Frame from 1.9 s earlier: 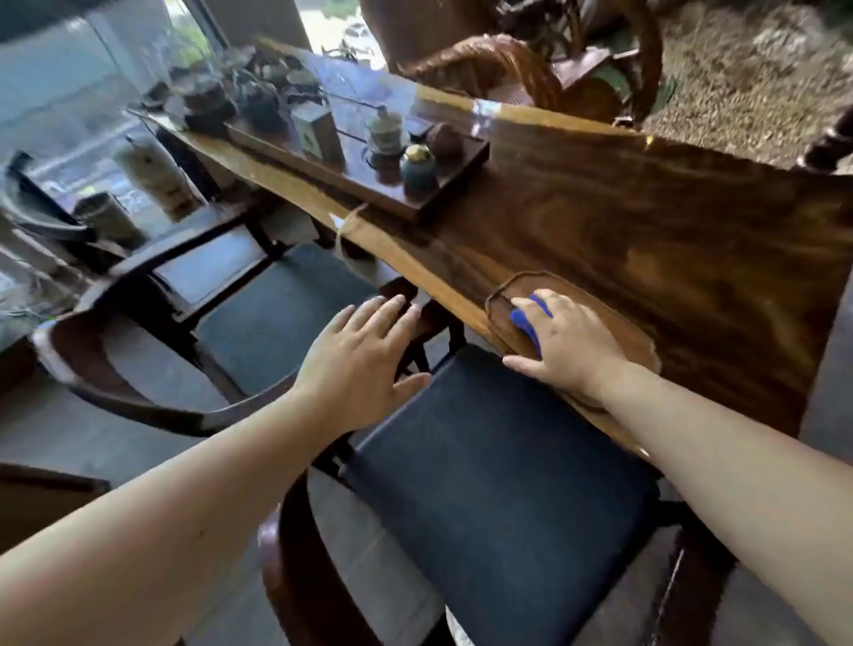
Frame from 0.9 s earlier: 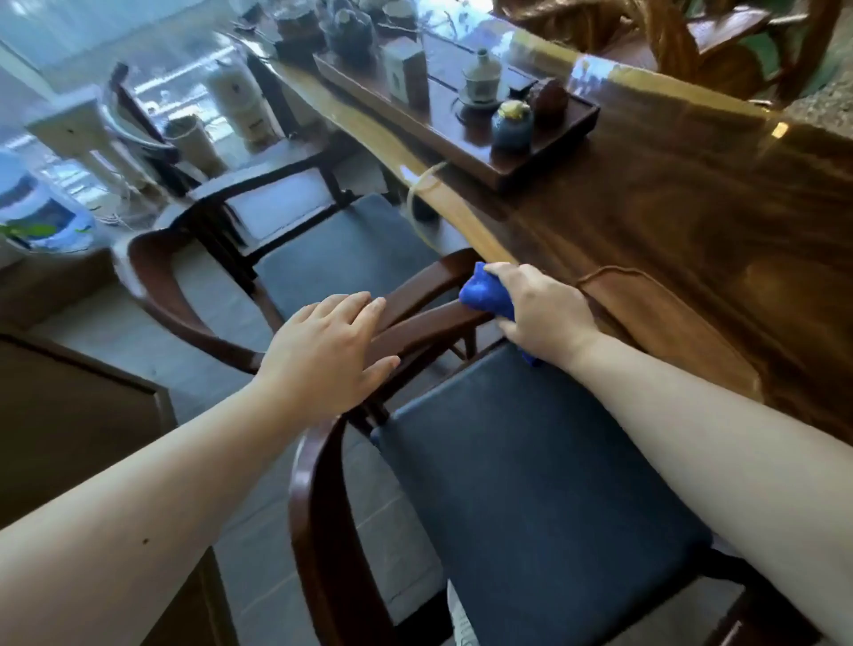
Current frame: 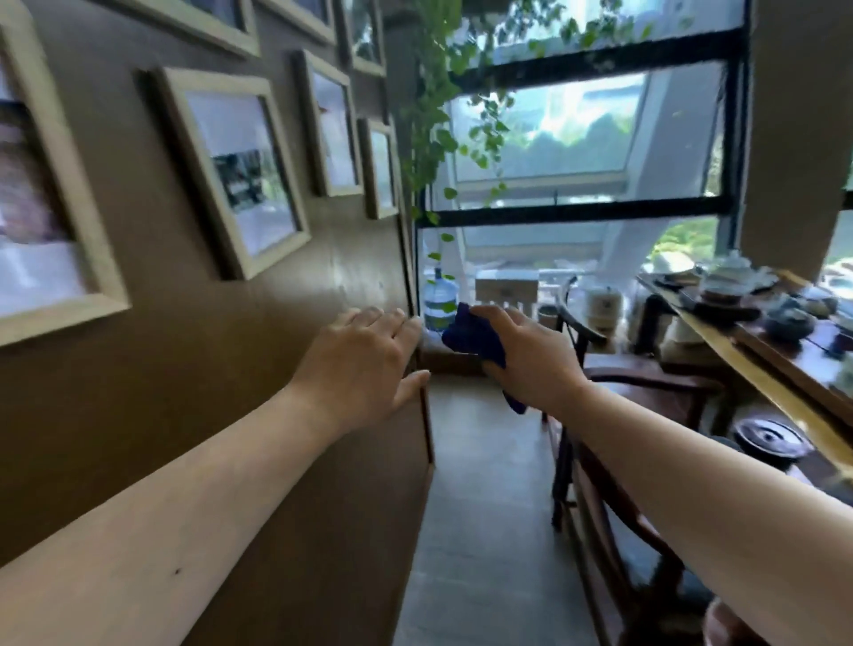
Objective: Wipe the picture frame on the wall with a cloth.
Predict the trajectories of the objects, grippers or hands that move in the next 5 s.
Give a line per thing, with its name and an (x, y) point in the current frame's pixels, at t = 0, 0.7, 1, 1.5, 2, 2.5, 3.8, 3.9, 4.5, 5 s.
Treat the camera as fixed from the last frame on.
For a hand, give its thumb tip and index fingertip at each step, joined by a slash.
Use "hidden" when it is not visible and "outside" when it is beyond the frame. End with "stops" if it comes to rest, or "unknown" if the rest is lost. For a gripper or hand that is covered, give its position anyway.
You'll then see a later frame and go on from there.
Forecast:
blue cloth: (475, 337) (289, 173) (252, 142) (256, 142) (263, 166) (279, 196) (292, 139) (280, 105) outside outside
left hand: (431, 373)/(416, 316) (228, 177)/(187, 120) (236, 156)/(201, 67) (236, 185)/(188, 64) (235, 183)/(187, 63) (235, 183)/(187, 61) (251, 140)/(203, 24) (242, 92)/outside outside outside
right hand: (483, 360)/(474, 308) (296, 187)/(280, 140) (259, 161)/(246, 108) (250, 150)/(248, 127) (258, 173)/(252, 152) (277, 206)/(270, 189) (291, 156)/(286, 133) (280, 120)/(273, 94) outside outside

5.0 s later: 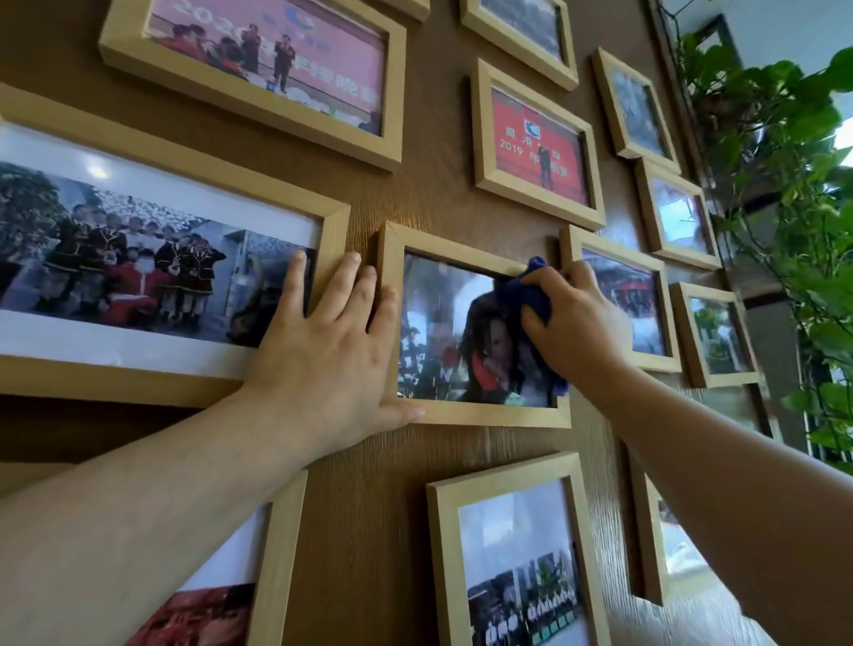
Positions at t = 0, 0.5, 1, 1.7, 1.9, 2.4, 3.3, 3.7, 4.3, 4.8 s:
blue cloth: (529, 304) (432, 322) (494, 350) (552, 382) (512, 353) (243, 238) (309, 257) (45, 209) (187, 293) (194, 343)
left hand: (434, 402)/(391, 271) (434, 398)/(389, 270) (436, 402)/(391, 271) (434, 401)/(388, 273) (424, 390)/(377, 261) (26, 348)/outside outside outside outside outside
right hand: (523, 306)/(529, 281) (419, 331)/(421, 292) (484, 357)/(483, 322) (559, 409)/(551, 380) (505, 365)/(504, 332) (227, 249)/(226, 191) (289, 266)/(298, 220) (22, 220)/(15, 154) (167, 309)/(176, 265) (187, 381)/(183, 337)

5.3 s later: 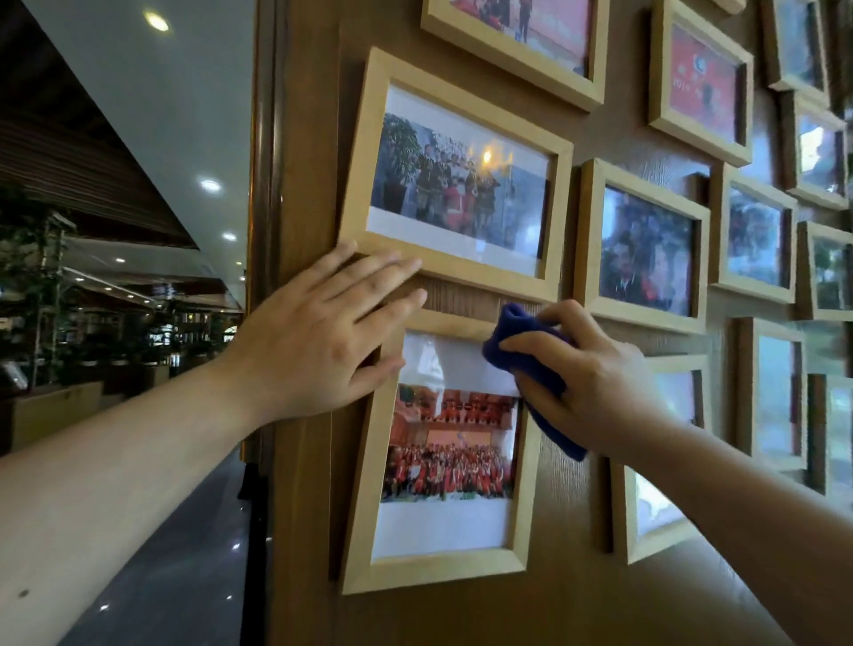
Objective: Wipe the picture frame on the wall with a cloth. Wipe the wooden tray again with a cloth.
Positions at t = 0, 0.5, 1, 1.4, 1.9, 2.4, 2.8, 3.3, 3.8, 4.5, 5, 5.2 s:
blue cloth: (525, 357) (464, 364) (444, 375) (522, 419) (420, 488) (487, 431) (506, 463) (563, 433) (802, 483) outside hidden hidden
left hand: (404, 354)/(414, 286) (396, 372)/(400, 311) (393, 370)/(401, 310) (390, 368)/(399, 312) (390, 371)/(399, 312) (388, 371)/(398, 312) (389, 370)/(398, 313) (427, 384)/(432, 321) (722, 504)/(710, 445) outside unknown
right hand: (515, 376)/(509, 338) (458, 386)/(450, 355) (434, 398)/(431, 354) (513, 442)/(503, 408) (415, 528)/(395, 494) (476, 452)/(474, 414) (508, 493)/(495, 464) (552, 453)/(547, 408) (804, 503)/(798, 435) outside unknown

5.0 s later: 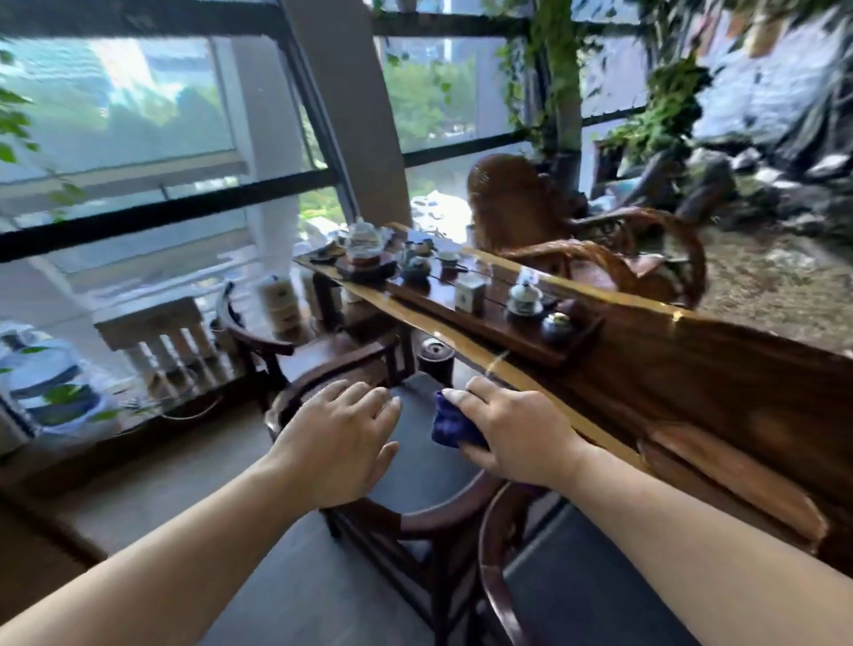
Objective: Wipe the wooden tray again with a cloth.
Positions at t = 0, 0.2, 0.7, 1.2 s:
blue cloth: (456, 422) (546, 431) (699, 469) (701, 475)
left hand: (395, 446)/(386, 407) (499, 438)/(484, 403) (645, 459)/(620, 436) (625, 436)/(600, 415)
right hand: (463, 446)/(451, 394) (552, 455)/(544, 407) (695, 474)/(695, 443) (695, 478)/(704, 456)

